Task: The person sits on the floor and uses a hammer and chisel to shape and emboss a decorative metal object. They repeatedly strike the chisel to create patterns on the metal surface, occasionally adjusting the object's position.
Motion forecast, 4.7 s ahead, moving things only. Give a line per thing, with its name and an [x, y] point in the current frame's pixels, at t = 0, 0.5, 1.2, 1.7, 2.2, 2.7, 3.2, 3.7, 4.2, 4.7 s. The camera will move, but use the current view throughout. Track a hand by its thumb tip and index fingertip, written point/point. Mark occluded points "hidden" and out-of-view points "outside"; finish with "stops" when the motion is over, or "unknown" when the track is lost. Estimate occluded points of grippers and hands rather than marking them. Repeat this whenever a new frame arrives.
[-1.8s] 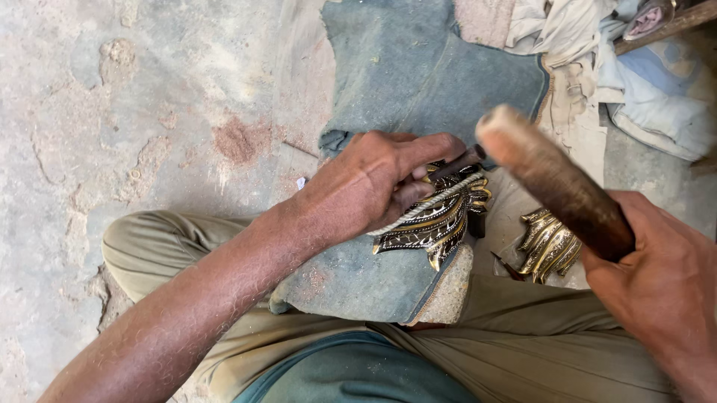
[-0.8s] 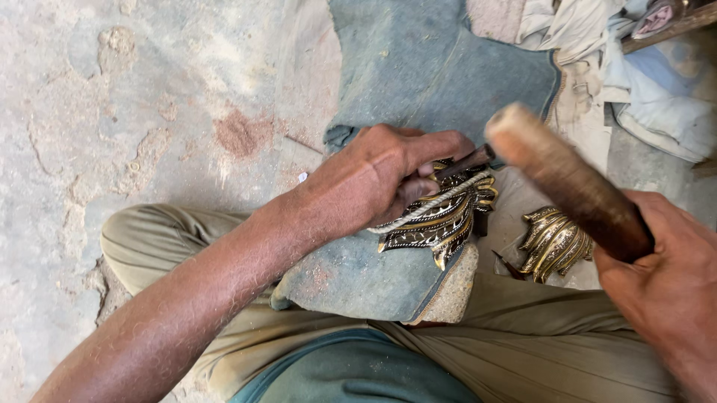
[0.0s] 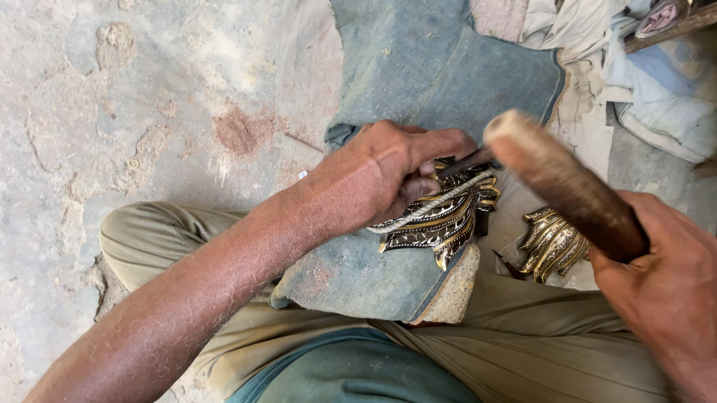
wooden striking stick: [577, 196] [662, 161] [600, 186] [678, 219] [638, 160] [667, 196] [589, 193] [591, 189] [674, 201] [674, 197]
right hand: [584, 233]/[594, 202] [587, 219]/[610, 181] [584, 237]/[592, 218] [585, 219]/[600, 214] [564, 239]/[581, 217] [589, 236]/[617, 213] [595, 234]/[612, 209] [589, 230]/[610, 206] [598, 223]/[634, 195] [623, 208]/[638, 190]

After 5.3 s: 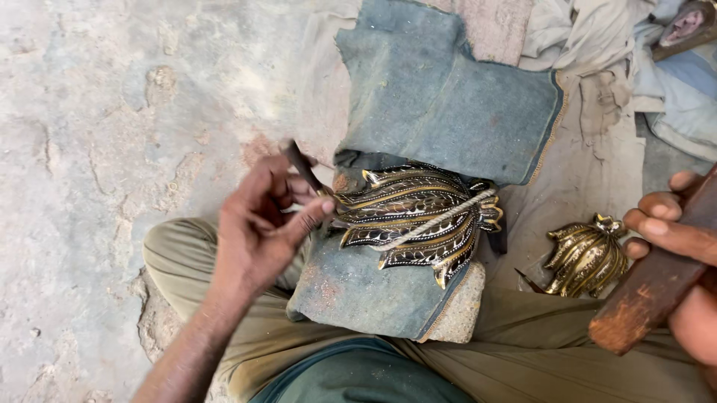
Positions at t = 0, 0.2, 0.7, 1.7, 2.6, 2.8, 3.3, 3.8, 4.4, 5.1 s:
wooden striking stick: [678, 252] [646, 291] [623, 253] [586, 247] [584, 240] [565, 248] [576, 250] [528, 263] [627, 257] [531, 264]
small metal chisel: [306, 170] [303, 204] [352, 183] [405, 200] stops
left hand: [327, 205]/[312, 173] [328, 235]/[312, 216] [358, 220]/[354, 196] [378, 226]/[415, 189] [374, 226]/[413, 192] [376, 217]/[411, 184] [374, 217]/[414, 186] [378, 222]/[415, 187] [376, 226]/[409, 197] [378, 220]/[411, 186]
right hand: [654, 234]/[683, 203] [648, 224]/[675, 199] [613, 253]/[609, 191] [528, 318]/[546, 285] [529, 292]/[547, 269] [525, 298]/[536, 263] [535, 308]/[544, 278] [524, 322]/[531, 285] [563, 278]/[577, 280] [530, 313]/[549, 287]

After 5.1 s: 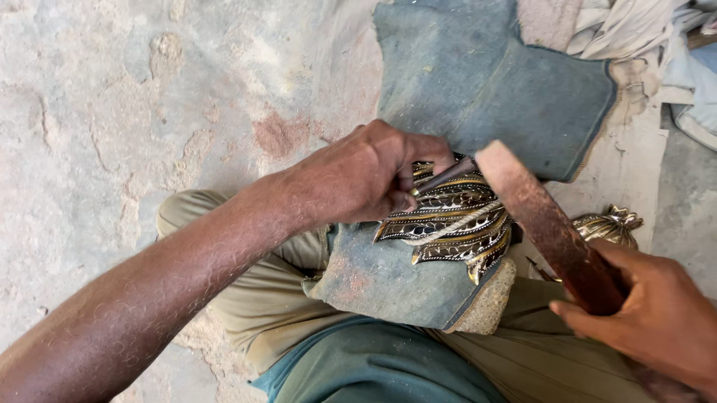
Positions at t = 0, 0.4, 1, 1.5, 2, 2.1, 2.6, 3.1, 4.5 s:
wooden striking stick: [560, 246] [562, 251] [588, 262] [622, 278] [543, 283] [569, 283] [559, 283] [573, 282] [612, 268]
small metal chisel: [444, 178] [448, 172] [460, 206] stops
left hand: [411, 200]/[450, 163] [406, 197]/[457, 158] [432, 220]/[481, 199] [429, 220]/[483, 198] [421, 210]/[470, 188] [425, 209]/[474, 182] [425, 214]/[477, 202] [427, 208]/[474, 195] [423, 219]/[463, 201]
right hand: [558, 295]/[578, 270] [548, 317]/[569, 288] [532, 333]/[554, 291] [539, 331]/[566, 304] [514, 347]/[525, 309] [525, 328]/[538, 293] [528, 335]/[542, 297] [541, 330]/[558, 293] [539, 313]/[558, 289]

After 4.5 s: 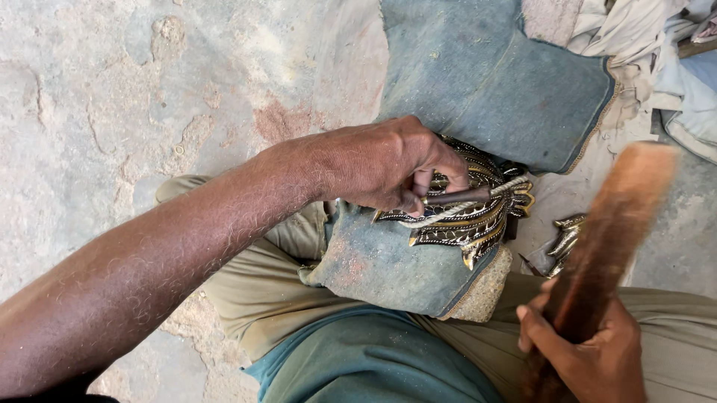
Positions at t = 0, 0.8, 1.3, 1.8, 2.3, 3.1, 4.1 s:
wooden striking stick: [594, 269] [556, 281] [633, 284] [649, 304] [592, 266] outside [677, 259]
small metal chisel: [456, 197] [452, 196] [458, 192] [458, 188] [466, 167] [496, 144] [548, 179]
left hand: [419, 213]/[459, 196] [422, 206]/[460, 188] [417, 210]/[451, 194] [419, 209]/[456, 192] [438, 198]/[467, 173] [477, 185]/[490, 152] [515, 192]/[565, 166]
right hand: [524, 311]/[543, 288] [521, 333]/[533, 302] [544, 310]/[563, 293] [571, 303]/[597, 288] [545, 302]/[553, 269] [650, 309]/[697, 273] [588, 310]/[617, 279]

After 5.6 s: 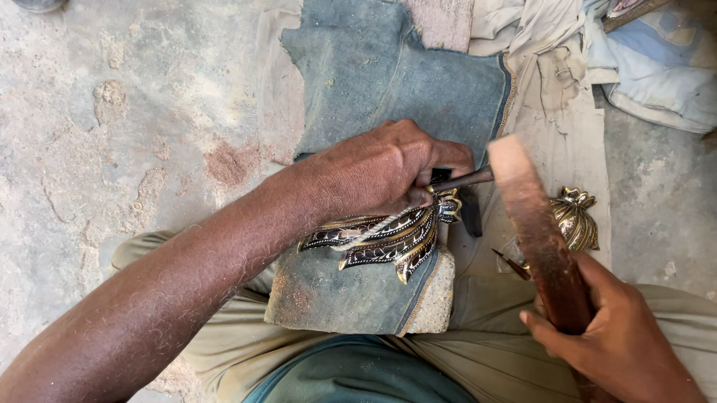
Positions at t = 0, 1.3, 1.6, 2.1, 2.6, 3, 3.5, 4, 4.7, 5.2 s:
wooden striking stick: [549, 257] [554, 258] [582, 258] [547, 260] [566, 254] [612, 243] [638, 232] [673, 213] [608, 127] [610, 109]
small metal chisel: [463, 181] [458, 179] [460, 180] [457, 178] [458, 176] [462, 173] [449, 175] [418, 142] [419, 147] [422, 140]
left hand: [430, 202]/[468, 177] [436, 198]/[472, 168] [431, 199]/[469, 173] [423, 195]/[464, 175] [433, 197]/[473, 165] [427, 195]/[468, 165] [421, 196]/[458, 166] [403, 178]/[414, 144] [406, 182]/[422, 140] [406, 177]/[419, 136]
right hand: [524, 316]/[540, 272] [526, 318]/[539, 284] [522, 320]/[544, 282] [523, 336]/[535, 290] [544, 321]/[558, 281] [549, 304]/[572, 279] [554, 290]/[577, 274] [579, 280]/[601, 230] [585, 211]/[595, 175] [570, 179]/[592, 121]

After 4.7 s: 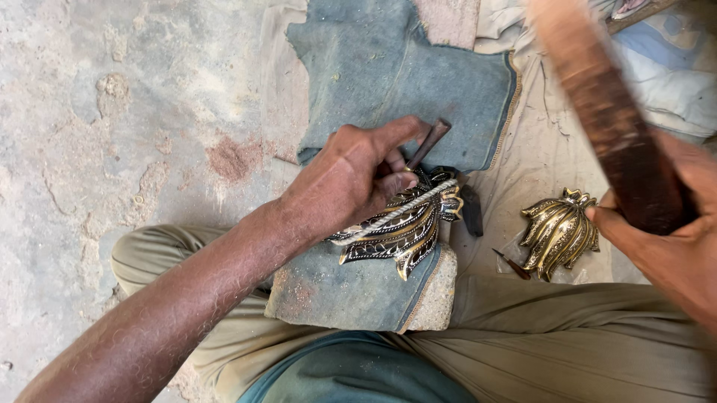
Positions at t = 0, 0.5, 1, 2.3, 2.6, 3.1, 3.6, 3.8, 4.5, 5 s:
wooden striking stick: [616, 129] [618, 110] [581, 99] [532, 107] [591, 95] [522, 127] [633, 100] [584, 114] [657, 182] [676, 173]
small metal chisel: [427, 146] [429, 139] [422, 140] [418, 141] [421, 141] [422, 139] [428, 144] [426, 148] [444, 151] [443, 152]
left hand: [412, 180]/[430, 138] [413, 174]/[427, 134] [410, 179]/[417, 143] [408, 180]/[413, 142] [409, 178]/[418, 141] [401, 176]/[410, 149] [406, 181]/[418, 146] [415, 181]/[427, 148] [422, 187]/[446, 143] [422, 186]/[441, 145]
right hand: [592, 212]/[603, 176] [577, 180]/[600, 122] [568, 179]/[574, 105] [561, 186]/[561, 106] [559, 191]/[550, 121] [549, 199]/[535, 128] [552, 177]/[574, 129] [551, 185]/[569, 150] [583, 241]/[607, 177] [604, 183]/[613, 183]

